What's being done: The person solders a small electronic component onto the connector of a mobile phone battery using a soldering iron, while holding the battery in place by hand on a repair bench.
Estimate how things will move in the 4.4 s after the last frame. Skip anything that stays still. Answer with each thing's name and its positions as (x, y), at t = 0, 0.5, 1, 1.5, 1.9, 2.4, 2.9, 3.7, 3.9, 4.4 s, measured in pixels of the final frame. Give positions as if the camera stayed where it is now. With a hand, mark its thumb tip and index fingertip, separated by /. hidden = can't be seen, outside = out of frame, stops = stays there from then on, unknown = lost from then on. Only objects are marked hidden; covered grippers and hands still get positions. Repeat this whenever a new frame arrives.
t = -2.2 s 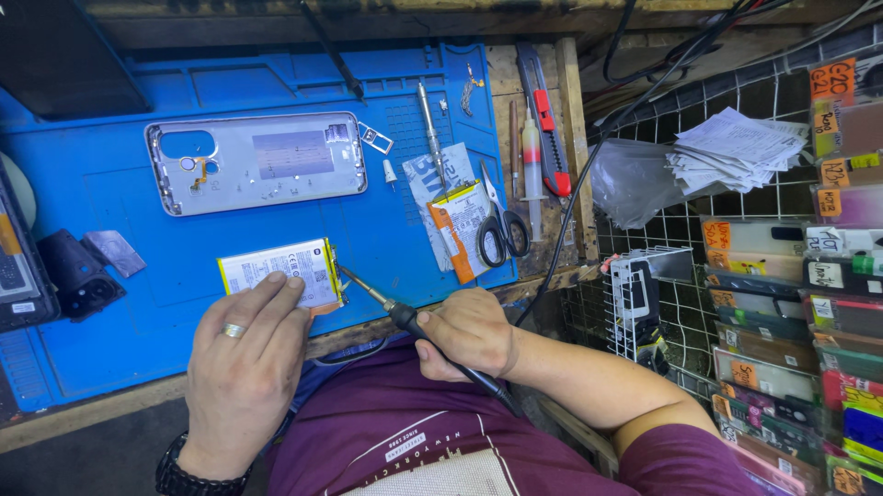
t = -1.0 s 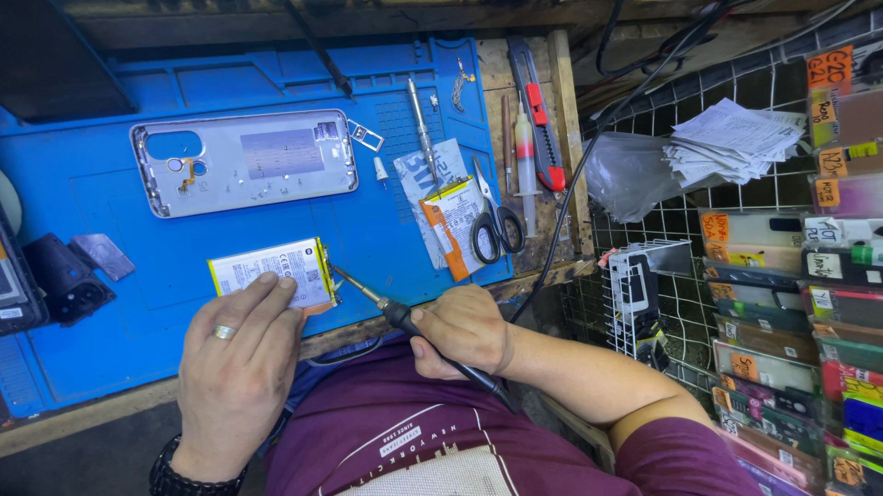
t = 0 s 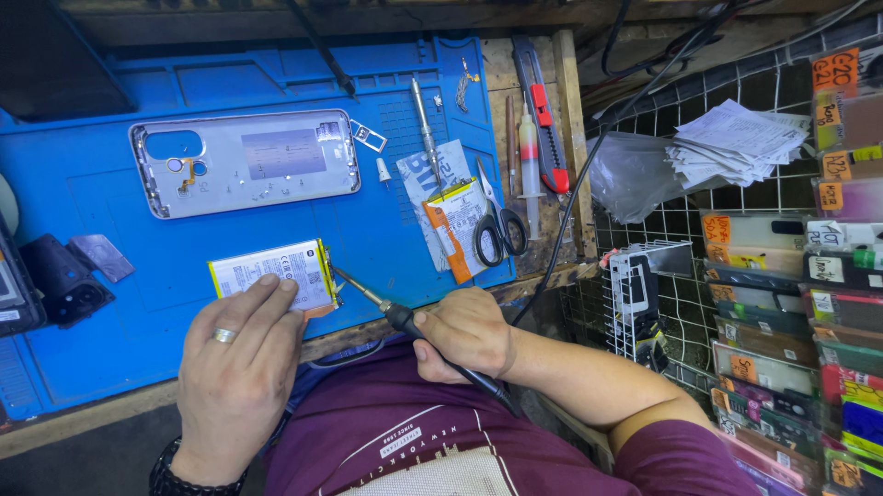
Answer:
black-handled soldering iron: (406, 320) (409, 322) (408, 322) (412, 320) (412, 318) (414, 319) (433, 271) (444, 314) (439, 315) (435, 314)
white phone battery with yellow edges: (273, 281) (273, 281) (273, 281) (273, 281) (273, 281) (273, 281) (270, 304) (280, 340) stops
left hand: (305, 323)/(296, 313) (302, 323)/(297, 314) (303, 327)/(298, 317) (303, 326)/(300, 317) (303, 327)/(300, 319) (305, 325)/(300, 317) (292, 350)/(293, 336) (293, 390)/(292, 378) stops
right hand: (419, 338)/(420, 320) (422, 338)/(421, 318) (425, 340)/(425, 320) (428, 339)/(425, 317) (429, 337)/(424, 316) (433, 335)/(428, 313) (455, 300)/(447, 265) (476, 301)/(462, 303) (471, 304)/(455, 304) (466, 304)/(452, 305)

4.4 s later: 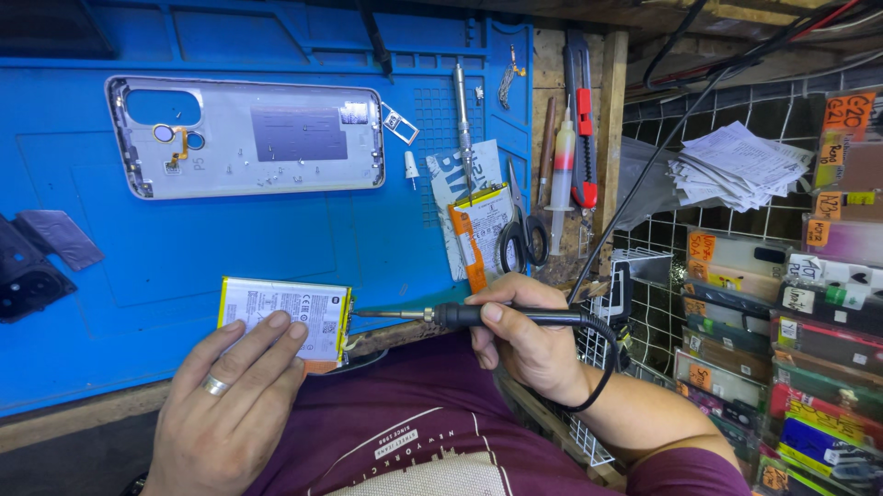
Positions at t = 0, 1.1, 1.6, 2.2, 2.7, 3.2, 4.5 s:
black-handled soldering iron: (458, 316) (455, 292) (455, 294) (457, 296) (458, 302) (459, 302) (462, 314)
left hand: (298, 379)/(296, 368) (298, 373)/(294, 367) (300, 370)/(294, 367) (302, 369)/(294, 367) (302, 363)/(297, 363) stops
right hand: (494, 310)/(477, 308) (485, 278)/(478, 285) (485, 280)/(478, 289) (488, 286)/(479, 292) (489, 295)/(476, 296) (491, 295)/(478, 297) (494, 317)/(477, 306)

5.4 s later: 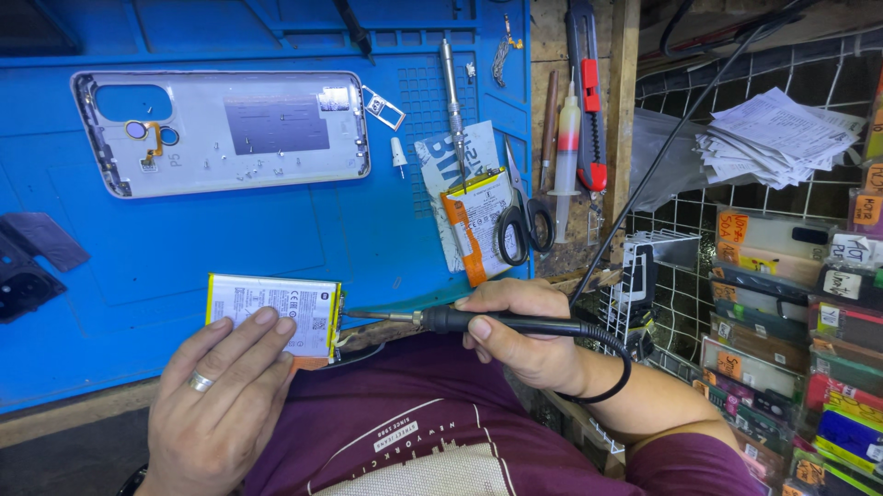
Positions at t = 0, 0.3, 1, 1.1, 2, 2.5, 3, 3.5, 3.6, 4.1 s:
black-handled soldering iron: (446, 321) (445, 321) (451, 316) (451, 315) (447, 302) (440, 297) (454, 310) stops
left hand: (291, 366)/(286, 364) (292, 366)/(287, 364) (292, 365)/(287, 364) (292, 365)/(287, 363) (291, 363)/(285, 365) (273, 373)/(276, 361) (256, 416)/(274, 384) (268, 408)/(294, 363) stops
right hand: (478, 324)/(463, 311) (478, 324)/(463, 311) (484, 318)/(468, 309) (484, 319)/(468, 308) (480, 301)/(469, 298) (471, 287)/(461, 292) (485, 298)/(473, 302) (473, 305)/(462, 310) (473, 303)/(463, 309) (483, 303)/(471, 306)

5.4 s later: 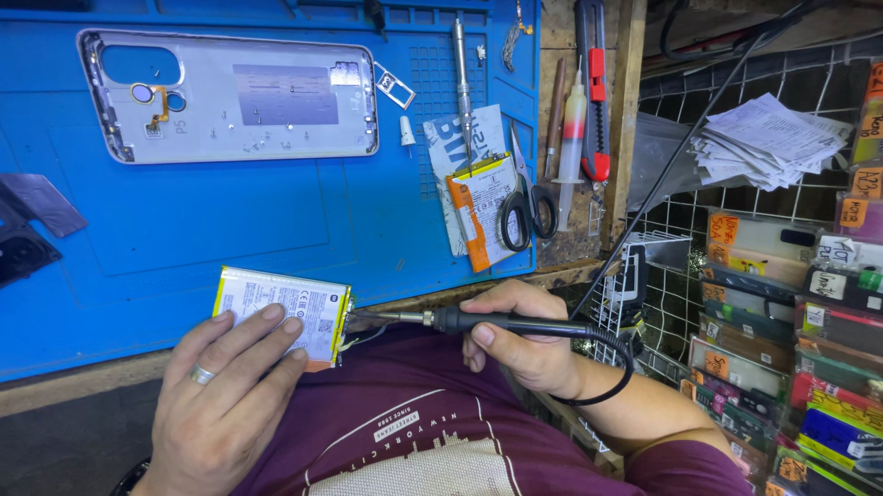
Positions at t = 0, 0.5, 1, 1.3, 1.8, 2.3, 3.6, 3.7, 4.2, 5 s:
black-handled soldering iron: (457, 321) (457, 319) (455, 308) (455, 297) (453, 290) stops
right hand: (483, 331)/(471, 311) (483, 328)/(470, 311) (482, 305)/(469, 301) (478, 290)/(466, 289) (477, 276)/(467, 283) (478, 277)/(469, 285) (475, 270)/(469, 282) stops

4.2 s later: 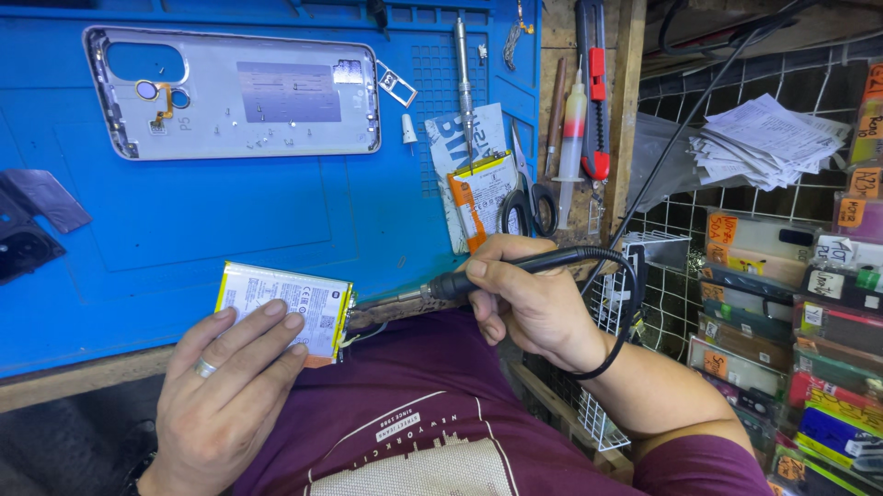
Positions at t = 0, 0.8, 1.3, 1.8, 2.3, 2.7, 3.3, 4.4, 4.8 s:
black-handled soldering iron: (453, 285) (454, 286) (472, 284) (448, 357) (443, 356) (441, 358) (438, 366) stops
left hand: (291, 364)/(299, 350) (293, 364)/(301, 350) (298, 363)/(299, 353) (304, 368)/(304, 356) (308, 364)/(305, 354) stops
right hand: (478, 266)/(472, 279) (479, 267)/(473, 280) (504, 272)/(487, 277) (467, 378)/(460, 347) (460, 379)/(455, 350) (457, 380)/(452, 351) (450, 382)/(448, 359) (450, 381)/(447, 360) (443, 382)/(446, 366)

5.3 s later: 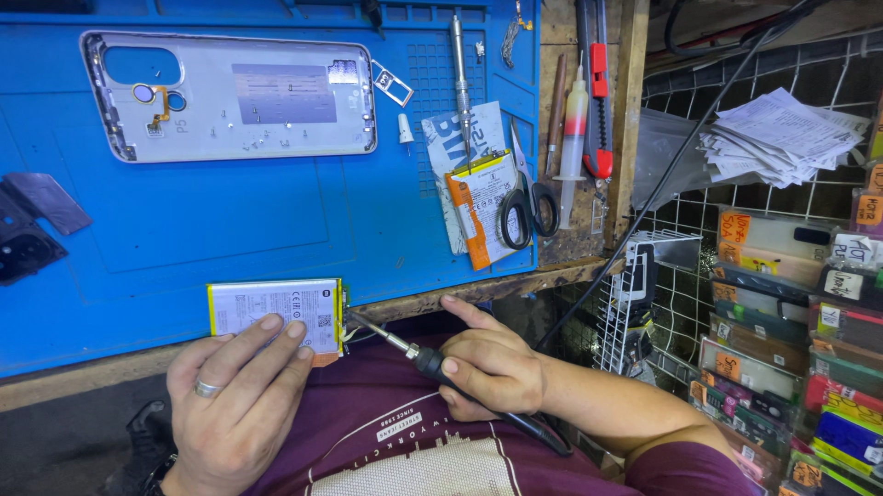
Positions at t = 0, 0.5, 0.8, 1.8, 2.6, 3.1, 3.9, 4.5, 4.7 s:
black-handled soldering iron: (436, 365) (440, 362) (463, 336) (494, 320) (639, 216) (644, 198) (632, 132) (571, 127) (531, 140)
white phone battery with yellow edges: (276, 321) (276, 321) (271, 308) (301, 291) stops
small bundle of solder wire: (512, 37) (512, 37) (512, 37) (512, 37) (512, 37) (500, 70) (477, 133) (421, 171) hidden
left hand: (306, 361)/(305, 354) (308, 361)/(304, 353) (304, 349)/(299, 340) (311, 371)/(279, 320) (318, 127)/(318, 86) (529, 62)/(521, 63) (486, 121)/(496, 116) (471, 183)/(473, 172) (444, 197)/(450, 177)
right hand: (445, 384)/(448, 365) (453, 381)/(449, 357) (477, 360)/(482, 331) (500, 349)/(516, 319) (615, 239)/(661, 218) (622, 222)/(667, 201) (559, 191)/(627, 155) (496, 201)/(558, 148) (481, 207)/(523, 161)

